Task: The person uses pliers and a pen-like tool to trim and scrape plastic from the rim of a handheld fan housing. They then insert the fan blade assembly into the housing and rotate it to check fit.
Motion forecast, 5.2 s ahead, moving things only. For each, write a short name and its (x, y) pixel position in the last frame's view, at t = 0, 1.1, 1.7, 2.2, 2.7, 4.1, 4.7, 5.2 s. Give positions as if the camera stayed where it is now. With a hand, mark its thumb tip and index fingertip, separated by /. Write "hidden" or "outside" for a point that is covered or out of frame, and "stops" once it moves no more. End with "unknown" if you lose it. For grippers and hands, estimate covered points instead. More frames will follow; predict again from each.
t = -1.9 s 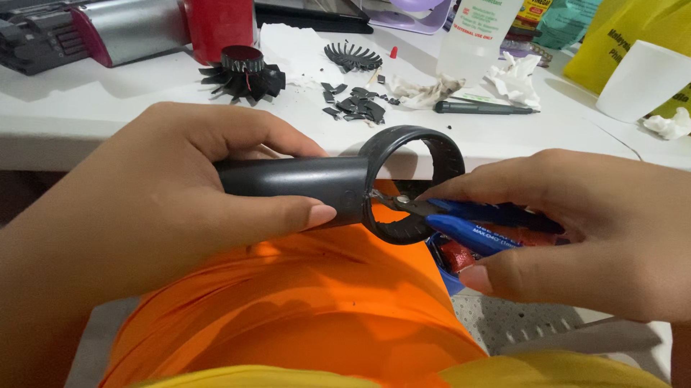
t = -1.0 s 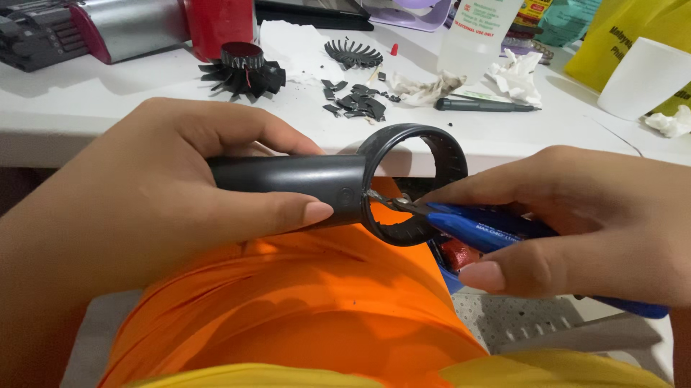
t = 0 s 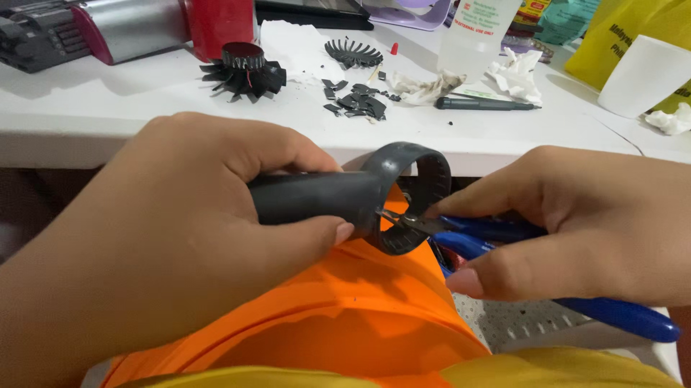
black handheld fan housing: (354, 202) (329, 160) (325, 167) (334, 180) (338, 186) (336, 197) (342, 199) (352, 202)
blue-handled cutting pliers: (507, 246) (517, 249) (520, 264) (485, 213) (478, 210) (475, 210) (475, 208) (487, 206)
left hand: (323, 235)/(326, 194) (303, 183)/(279, 149) (300, 187)/(273, 156) (298, 210)/(294, 171) (308, 210)/(300, 173) (300, 228)/(301, 183) (310, 228)/(309, 185) (320, 230)/(320, 194)
right hand: (457, 291)/(436, 249) (536, 241)/(428, 264) (476, 234)/(420, 272) (481, 248)/(461, 197) (468, 247)/(444, 196) (474, 251)/(451, 203) (472, 247)/(460, 203) (454, 235)/(430, 181)

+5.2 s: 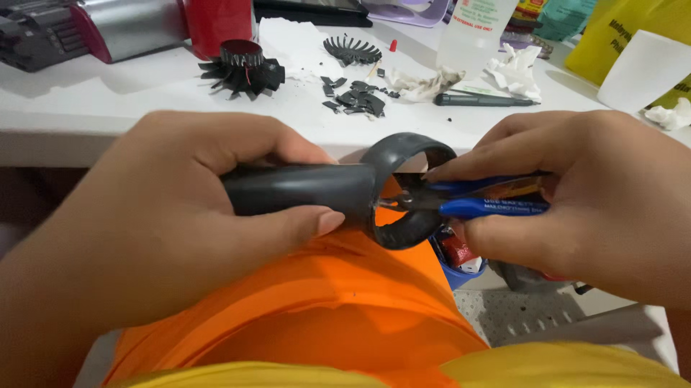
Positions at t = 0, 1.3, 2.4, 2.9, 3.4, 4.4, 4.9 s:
black handheld fan housing: (350, 194) (351, 190) (353, 196) (337, 112) (345, 118) (343, 134) (344, 140)
blue-handled cutting pliers: (486, 198) (485, 219) (489, 225) (524, 206) (452, 213) (470, 220) (458, 226)
left hand: (318, 222)/(318, 186) (317, 216)/(307, 180) (309, 227)/(300, 190) (326, 162)/(318, 99) (345, 190)/(320, 123) (344, 203)/(316, 127) (344, 204)/(322, 141)
right hand: (453, 227)/(429, 174) (458, 239)/(454, 217) (467, 266)/(445, 222) (512, 226)/(460, 201) (428, 252)/(428, 199) (431, 249)/(442, 226) (423, 268)/(450, 240)

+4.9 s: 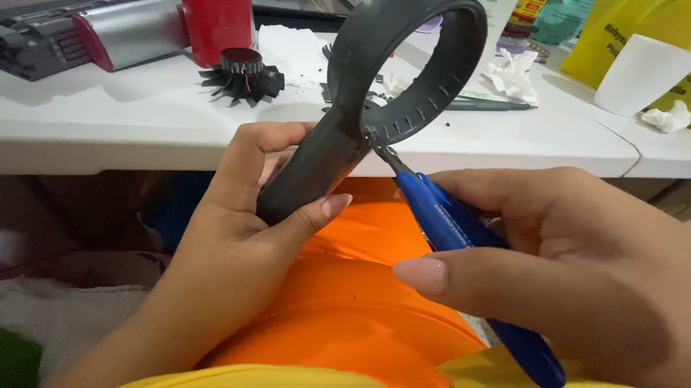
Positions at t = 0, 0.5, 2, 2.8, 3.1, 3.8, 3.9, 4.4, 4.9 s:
black handheld fan housing: (339, 142) (343, 146) (343, 143) (343, 146) (345, 150) (361, 190) (358, 188) (364, 164) (356, 151)
blue-handled cutting pliers: (453, 226) (454, 225) (461, 226) (454, 216) (459, 218) (491, 231) (487, 230) (494, 235) (489, 256)
left hand: (340, 206)/(318, 143) (339, 210)/(325, 158) (341, 205)/(321, 150) (340, 208)/(326, 159) (343, 207)/(326, 162) (351, 246)/(367, 182) (351, 245)/(365, 178) (367, 223)/(358, 156) (362, 215)/(348, 146)
right hand: (419, 268)/(446, 241) (425, 243)/(446, 257) (422, 262)/(454, 236) (420, 241)/(437, 236) (405, 247)/(439, 238) (452, 272)/(457, 236) (456, 267)/(457, 233) (448, 202)/(453, 229) (417, 211)/(446, 251)

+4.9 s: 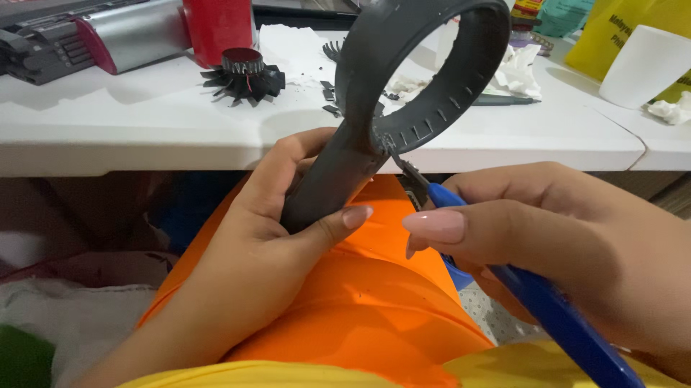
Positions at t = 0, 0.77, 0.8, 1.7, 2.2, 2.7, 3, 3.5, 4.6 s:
black handheld fan housing: (356, 151) (353, 156) (352, 155) (351, 147) (361, 161) (359, 161) (380, 187) (357, 159) (360, 166)
blue-handled cutting pliers: (491, 253) (488, 263) (489, 263) (498, 252) (488, 264) (483, 269) (488, 274) (493, 268) (487, 279)
left hand: (363, 215)/(349, 146) (359, 222)/(351, 148) (358, 222)/(350, 147) (360, 209)/(342, 139) (364, 222)/(355, 146) (360, 227)/(354, 156) (367, 245)/(374, 177) (365, 216)/(355, 153) (356, 223)/(359, 156)
right hand: (418, 209)/(448, 250) (414, 222)/(451, 269) (407, 223)/(448, 272) (437, 196)/(468, 256) (399, 218)/(434, 258) (413, 250)/(451, 270) (427, 244)/(458, 260) (407, 218)/(469, 277) (413, 252)/(473, 284)

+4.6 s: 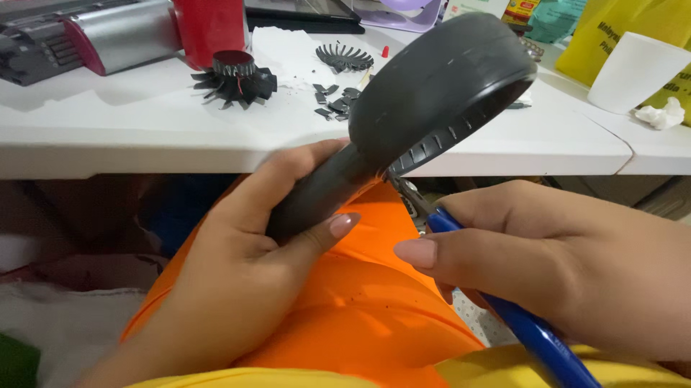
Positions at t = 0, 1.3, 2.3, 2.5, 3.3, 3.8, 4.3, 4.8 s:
black handheld fan housing: (354, 168) (303, 139) (313, 146) (314, 152) stops
blue-handled cutting pliers: (480, 280) (456, 190) (562, 97) stops
dark gray pen-like tool: (518, 105) (518, 105) (518, 105) (518, 105) (455, 111) (500, 134) (483, 111) (570, 47)
left hand: (350, 226)/(353, 159) (342, 199)/(330, 180) (341, 187)/(332, 175) (341, 190)/(331, 161) (327, 185)/(327, 155) (332, 185)/(330, 161) stops
right hand: (407, 254)/(466, 285) (478, 133)/(470, 194) (546, 63)/(556, 49) (499, 90)/(491, 71) (469, 111)/(483, 100) (463, 92)/(488, 98) (471, 67)/(500, 107) outside/(524, 68)

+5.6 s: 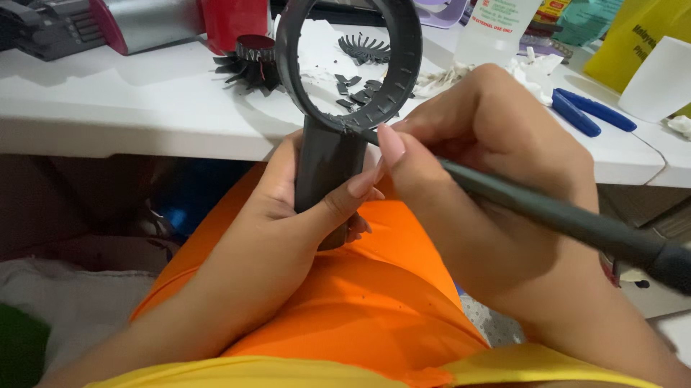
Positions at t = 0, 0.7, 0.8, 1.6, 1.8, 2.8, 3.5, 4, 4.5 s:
black handheld fan housing: (334, 144) (340, 146) (343, 142) (343, 143) (343, 141) (336, 131) (350, 137) (352, 147) (284, 116)
dark gray pen-like tool: (524, 202) (530, 209) (531, 207) (535, 207) (538, 202) (597, 35) (497, 102) (492, 107) (492, 107)
left hand: (360, 176)/(352, 143) (369, 176)/(356, 141) (371, 176)/(358, 144) (371, 176)/(359, 151) (376, 169)/(362, 143) (328, 129)/(346, 166) (351, 127)/(363, 156) (359, 143)/(366, 176) (278, 124)/(311, 143)
right hand: (400, 148)/(420, 151) (419, 145)/(426, 156) (421, 134)/(424, 145) (421, 141)/(428, 153) (418, 130)/(426, 148) (564, 18)/(541, 58) (474, 119)/(492, 102) (518, 53)/(507, 19) (372, 8)/(359, 2)

